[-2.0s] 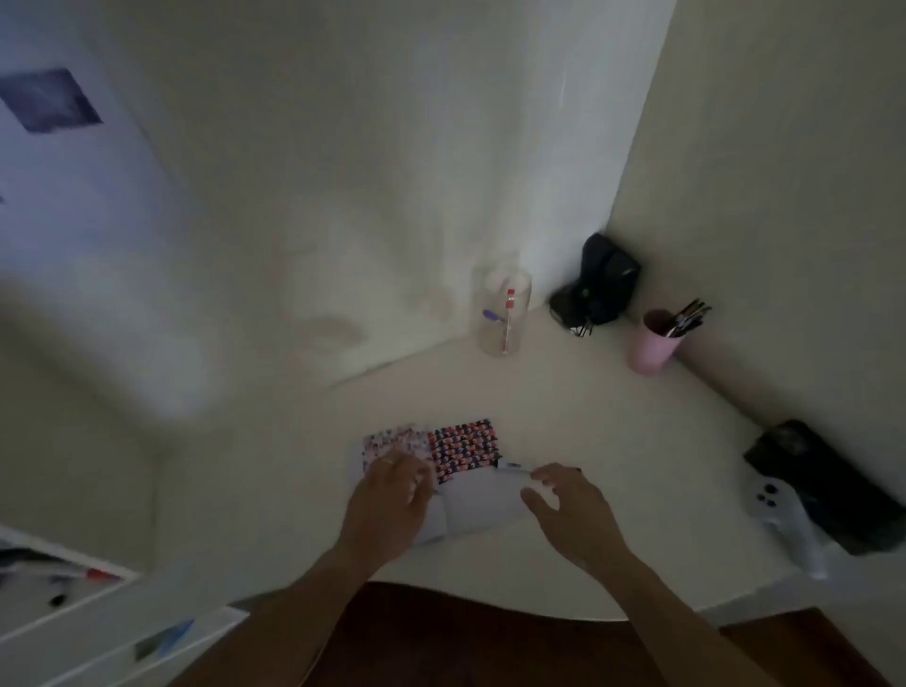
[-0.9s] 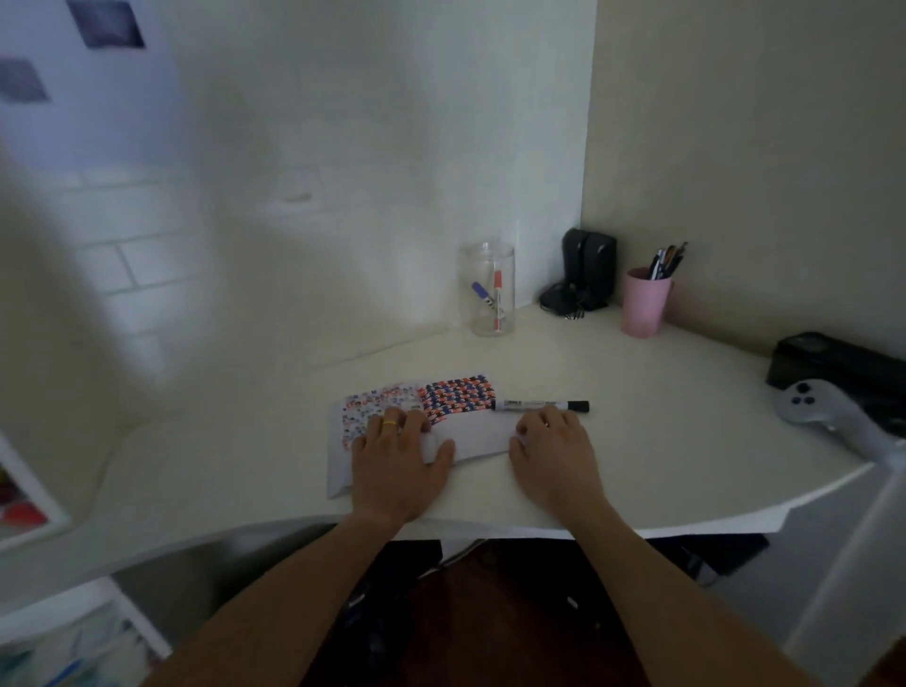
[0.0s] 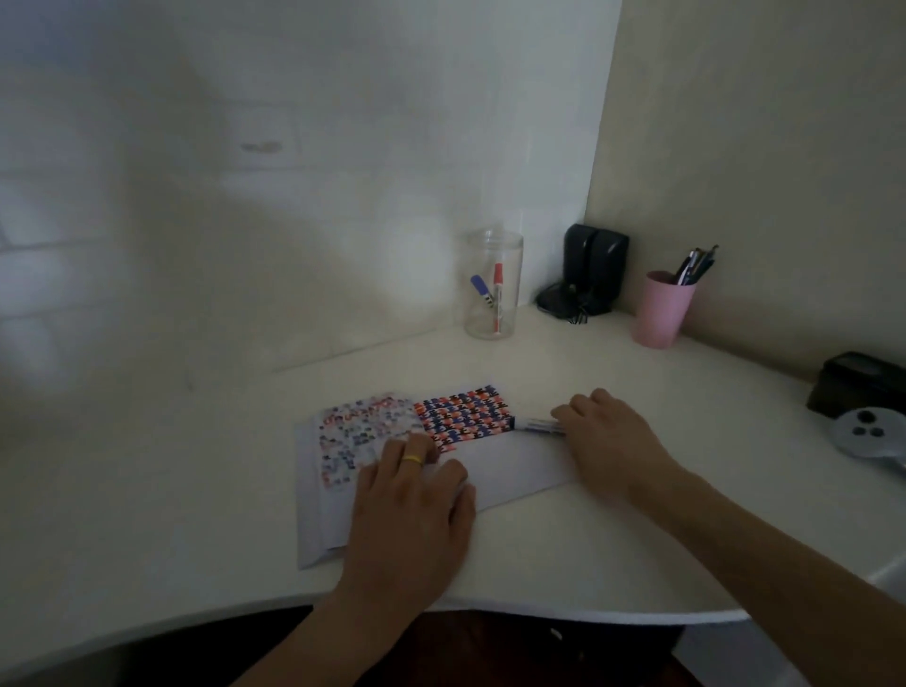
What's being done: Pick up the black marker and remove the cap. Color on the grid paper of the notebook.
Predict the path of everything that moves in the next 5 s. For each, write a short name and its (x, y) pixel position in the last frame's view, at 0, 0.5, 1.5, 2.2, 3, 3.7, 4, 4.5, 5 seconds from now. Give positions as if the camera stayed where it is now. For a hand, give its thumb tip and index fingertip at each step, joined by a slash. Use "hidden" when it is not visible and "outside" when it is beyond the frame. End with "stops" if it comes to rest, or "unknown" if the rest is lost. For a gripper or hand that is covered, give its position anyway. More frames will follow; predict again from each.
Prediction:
black marker with white barrel: (549, 426) (477, 379) (497, 369) (491, 367) (515, 389) (512, 398) stops
black marker cap: (547, 426) (480, 422) (448, 391) (441, 401) (433, 413) stops
left hand: (462, 484)/(451, 488) (469, 449)/(452, 459) (460, 389)/(445, 396) (446, 369)/(428, 394) (438, 412)/(446, 407) stops
right hand: (584, 438)/(559, 413) (468, 378)/(463, 384) (471, 368)/(461, 379) (474, 359)/(471, 382) (473, 412)/(471, 411) (470, 424)/(470, 424) stops

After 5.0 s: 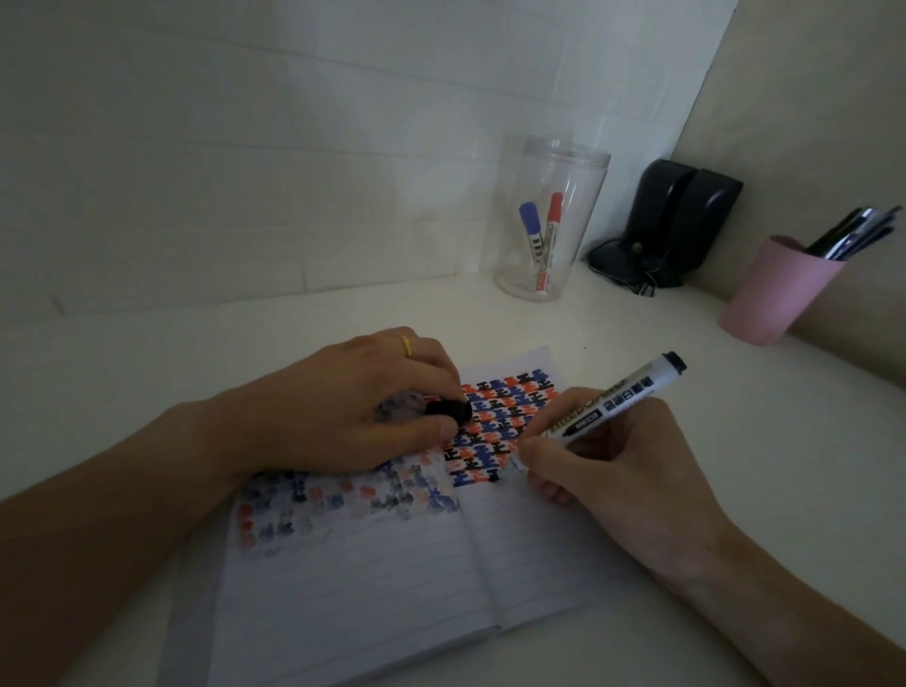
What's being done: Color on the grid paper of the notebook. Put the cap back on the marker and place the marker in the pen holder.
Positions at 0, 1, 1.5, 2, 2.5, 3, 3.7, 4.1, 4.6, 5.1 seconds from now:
black marker with white barrel: (600, 409) (592, 360) (576, 363) (548, 373) (553, 376) (580, 384) (544, 395) (547, 387) (552, 398) (634, 57)
black marker cap: (449, 411) (450, 408) (436, 351) (447, 362) (460, 356) (476, 386) (449, 375) (464, 360) (547, 328) outside
left hand: (461, 420)/(472, 407) (467, 412)/(474, 403) (444, 362)/(442, 329) (453, 369)/(446, 349) (478, 346)/(473, 354) (503, 389)/(492, 398) (458, 325)/(439, 287) (484, 289)/(449, 371) (469, 377)/(465, 385) (467, 378)/(461, 393)
right hand: (521, 446)/(525, 449) (600, 343)/(555, 332) (592, 358)/(560, 348) (572, 371)/(544, 359) (577, 375)/(554, 370) (592, 379)/(570, 369) (573, 391)/(538, 379) (557, 396)/(541, 371) (560, 385)/(558, 309) (660, 52)/outside

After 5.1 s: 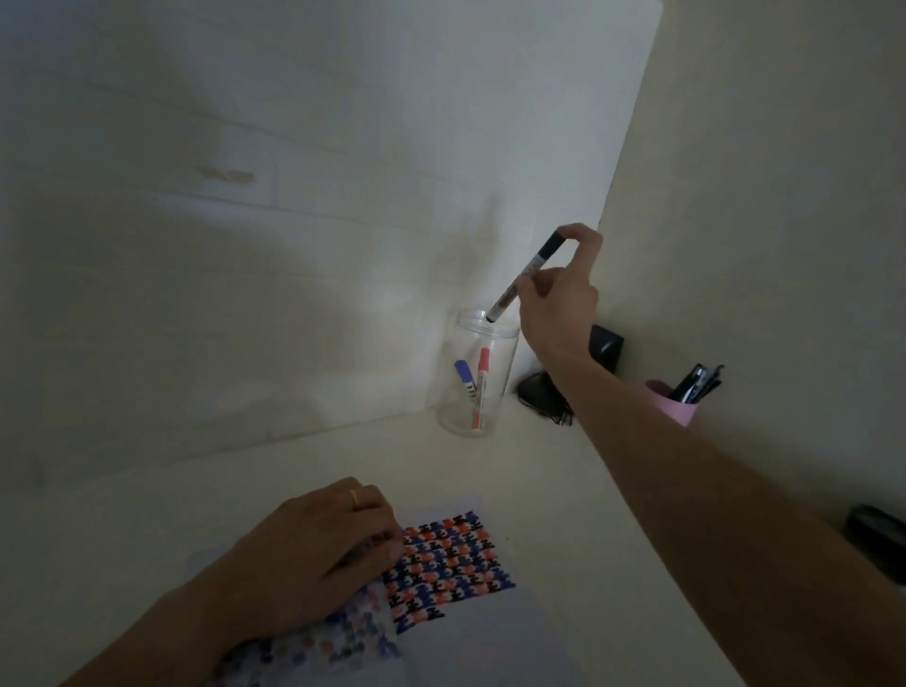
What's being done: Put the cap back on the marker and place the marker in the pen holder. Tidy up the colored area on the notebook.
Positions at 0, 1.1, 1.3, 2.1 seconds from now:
black marker with white barrel: (522, 279) (463, 383) stops
black marker cap: (551, 245) (463, 358) stops
right hand: (535, 284)/(561, 241) (480, 448)/(478, 429) (487, 533)/(484, 518) (486, 550)/(484, 539)

